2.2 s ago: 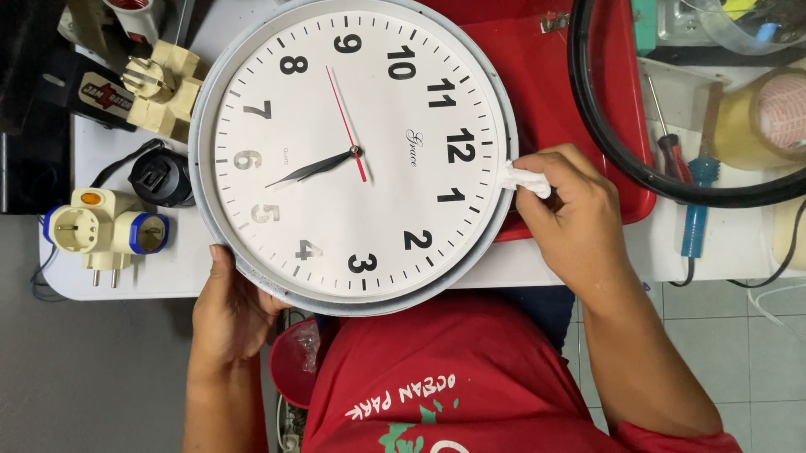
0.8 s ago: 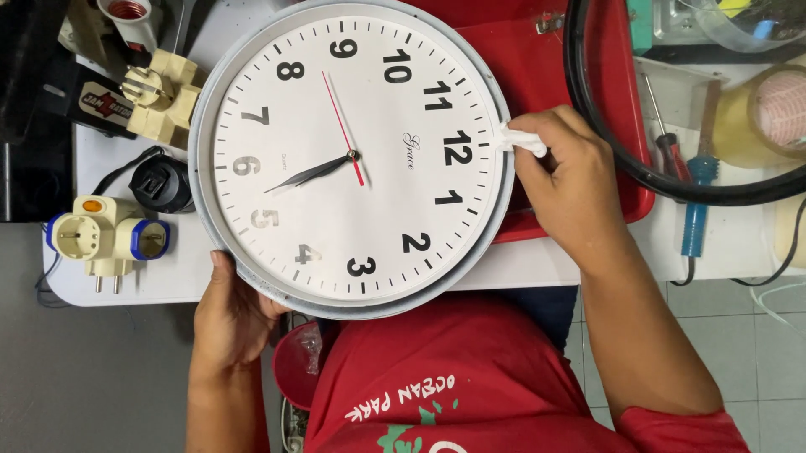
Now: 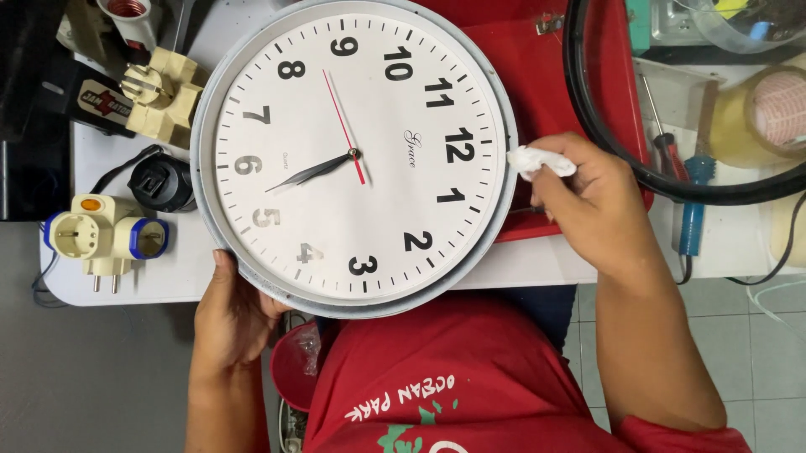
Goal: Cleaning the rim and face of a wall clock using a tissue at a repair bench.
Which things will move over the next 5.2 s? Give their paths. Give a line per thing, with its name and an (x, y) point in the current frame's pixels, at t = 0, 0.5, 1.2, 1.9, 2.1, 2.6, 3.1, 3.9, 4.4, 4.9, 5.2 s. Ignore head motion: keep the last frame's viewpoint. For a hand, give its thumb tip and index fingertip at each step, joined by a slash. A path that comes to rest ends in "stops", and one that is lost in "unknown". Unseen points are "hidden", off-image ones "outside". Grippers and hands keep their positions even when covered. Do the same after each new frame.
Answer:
crumpled white tissue: (539, 161) (548, 139) (535, 128) (536, 126) (531, 126) (527, 146) (526, 164) (525, 185) (534, 162) (531, 113) (526, 117)
left hand: (216, 260)/(269, 233) (220, 255)/(265, 221) (221, 255)/(271, 227) (223, 255)/(267, 223) (222, 255)/(268, 225) (223, 257)/(260, 218) (223, 258)/(259, 220) (223, 258)/(259, 222) (227, 256)/(266, 221) (234, 261)/(270, 225) (235, 262)/(273, 231)
right hand: (542, 175)/(522, 164) (542, 149)/(544, 127) (519, 140)/(537, 96) (536, 141)/(524, 117) (522, 138)/(514, 122) (518, 155)/(508, 142) (520, 172)/(508, 157) (517, 195)/(509, 175) (525, 175)/(513, 157) (521, 123)/(511, 108) (520, 126)/(507, 113)

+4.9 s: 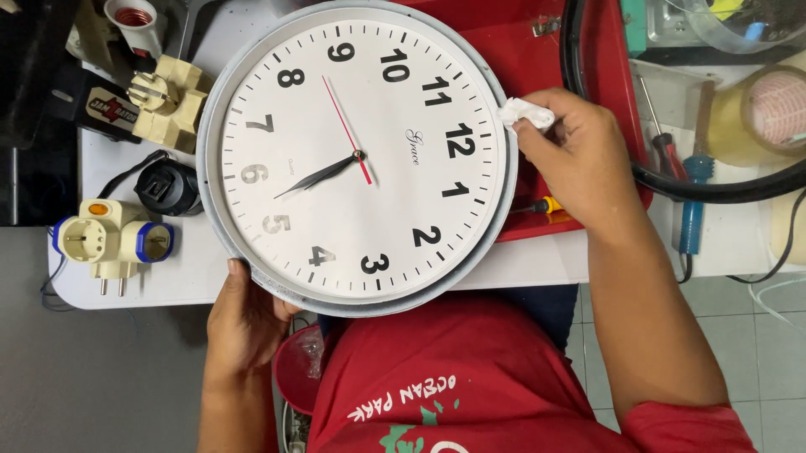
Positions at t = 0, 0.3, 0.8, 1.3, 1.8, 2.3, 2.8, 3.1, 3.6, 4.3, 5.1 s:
crumpled white tissue: (526, 113) (521, 117) (523, 134) (525, 154) (524, 167) (524, 170) (525, 174) (526, 176) (526, 178) (527, 181) (561, 165)
right hand: (517, 123)/(507, 109) (516, 126)/(504, 114) (516, 145)/(505, 134) (515, 166)/(509, 150) (514, 177)/(508, 158) (515, 182)/(509, 165) (516, 186)/(510, 169) (515, 186)/(509, 167) (515, 191)/(509, 172) (516, 193)/(510, 172) (551, 176)/(545, 158)

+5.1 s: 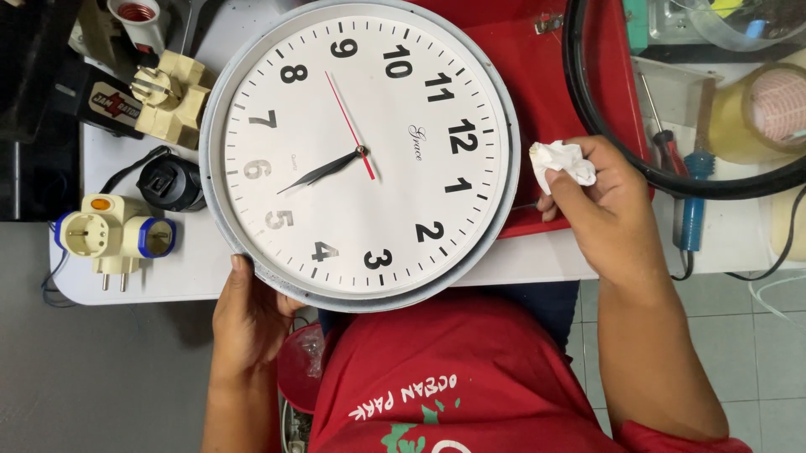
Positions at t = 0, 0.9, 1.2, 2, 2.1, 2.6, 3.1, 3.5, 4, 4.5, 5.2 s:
crumpled white tissue: (560, 162) (566, 162) (565, 153) (551, 148) (552, 148) (551, 146) (554, 133) (566, 127) (562, 133) (533, 104) (510, 34)
left hand: (239, 260)/(275, 224) (239, 259)/(274, 224) (240, 258)/(274, 223) (239, 257)/(277, 219) (226, 255)/(272, 231) (207, 220)/(247, 192) (222, 235)/(252, 204) (217, 229)/(262, 198) (219, 230)/(262, 199) (218, 230)/(265, 199) (222, 235)/(270, 212)
right hand: (551, 173)/(545, 155) (553, 175)/(556, 148) (557, 166)/(553, 142) (545, 154)/(537, 141) (546, 153)/(538, 139) (546, 153)/(534, 140) (547, 137)/(537, 126) (562, 130)/(554, 119) (550, 137)/(555, 116) (525, 110)/(526, 92) (524, 41)/(500, 23)

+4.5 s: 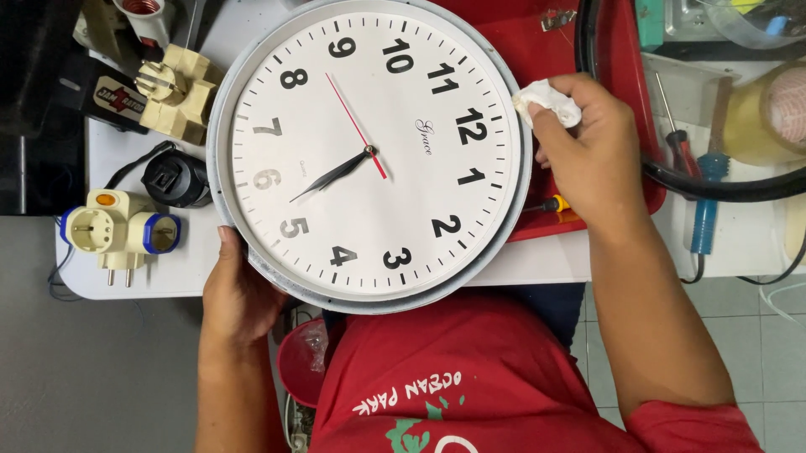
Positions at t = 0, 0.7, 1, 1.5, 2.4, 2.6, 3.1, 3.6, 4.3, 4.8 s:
crumpled white tissue: (545, 102) (523, 29) (495, 28) (526, 49) (522, 75) (524, 82) (537, 112) (541, 138) (541, 171) (590, 148)
left hand: (224, 227)/(271, 195) (228, 231)/(276, 209) (230, 234)/(278, 214) (234, 236)/(278, 217) (231, 236)/(281, 246) (232, 236)/(280, 234) (232, 237)/(280, 244) (231, 237)/(277, 231) (231, 239)/(273, 215) (242, 242)/(279, 211)
right hand: (537, 108)/(539, 89) (538, 36)/(513, 17) (516, 29)/(481, 32) (534, 53)/(504, 51) (523, 77)/(505, 71) (527, 86)/(506, 76) (536, 116)/(513, 101) (540, 144)/(521, 130) (543, 178)/(522, 162) (584, 155)/(572, 148)

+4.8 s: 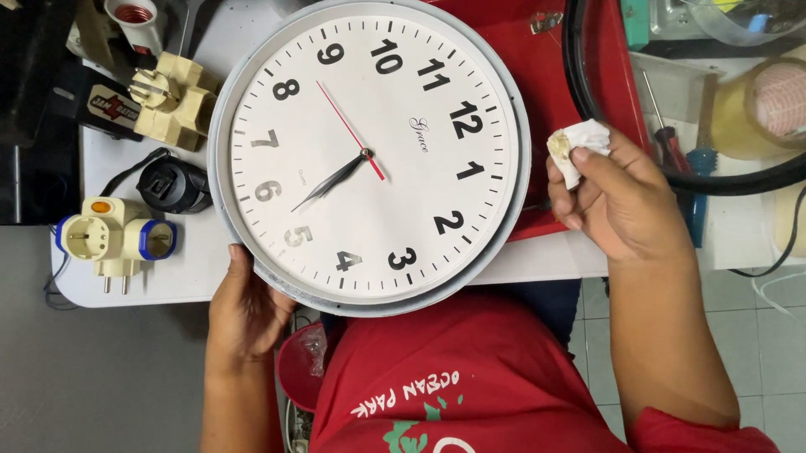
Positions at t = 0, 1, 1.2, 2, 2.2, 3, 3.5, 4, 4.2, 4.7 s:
crumpled white tissue: (578, 146) (533, 106) (532, 110) (535, 130) (535, 130) (536, 123) (538, 134) (541, 152) (540, 159) (540, 168)
left hand: (237, 247)/(273, 215) (216, 240)/(279, 246) (223, 237)/(278, 243) (228, 247)/(278, 222) (229, 246)/(275, 218) (221, 244)/(284, 224) stops
right hand: (573, 154)/(561, 147) (530, 115)/(517, 99) (525, 118)/(512, 101) (528, 136)/(511, 118) (533, 141)/(516, 119) (534, 133)/(518, 115) (537, 148)/(522, 127) (535, 161)/(524, 139) (535, 169)/(526, 145) (535, 181)/(523, 159)

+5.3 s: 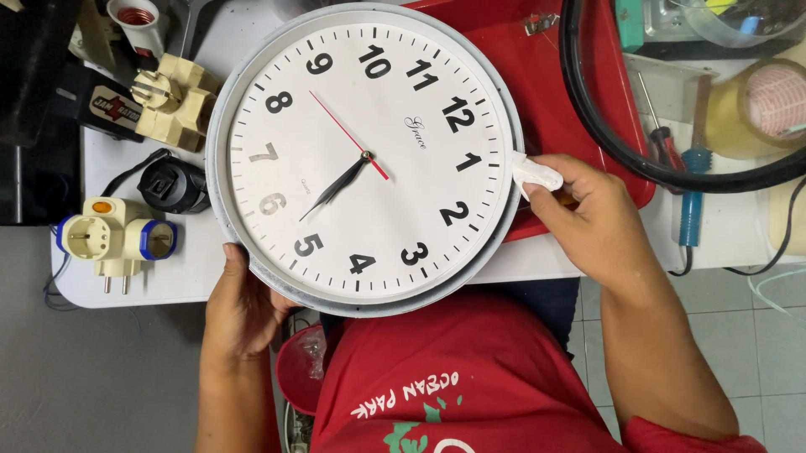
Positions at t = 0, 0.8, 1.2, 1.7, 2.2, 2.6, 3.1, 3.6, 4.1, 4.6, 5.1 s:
crumpled white tissue: (535, 174) (553, 168) (566, 161) (535, 106) (519, 91) (526, 86) (519, 89) (516, 90) (524, 106) (500, 113) (525, 99)
left hand: (223, 244)/(281, 223) (231, 245)/(275, 210) (233, 246)/(274, 206) (209, 233)/(261, 202) (220, 239)/(279, 224) (220, 241)/(276, 205) (220, 240)/(275, 204) (223, 242)/(274, 206) stops
right hand: (533, 191)/(523, 167) (552, 178)/(539, 159) (562, 170)/(554, 154) (543, 118)/(526, 93) (513, 99)/(498, 85) (516, 94)/(515, 82) (509, 96)/(504, 87) (509, 98)/(494, 88) (520, 113)/(501, 98) (525, 111)/(489, 92) (531, 107)/(509, 89)

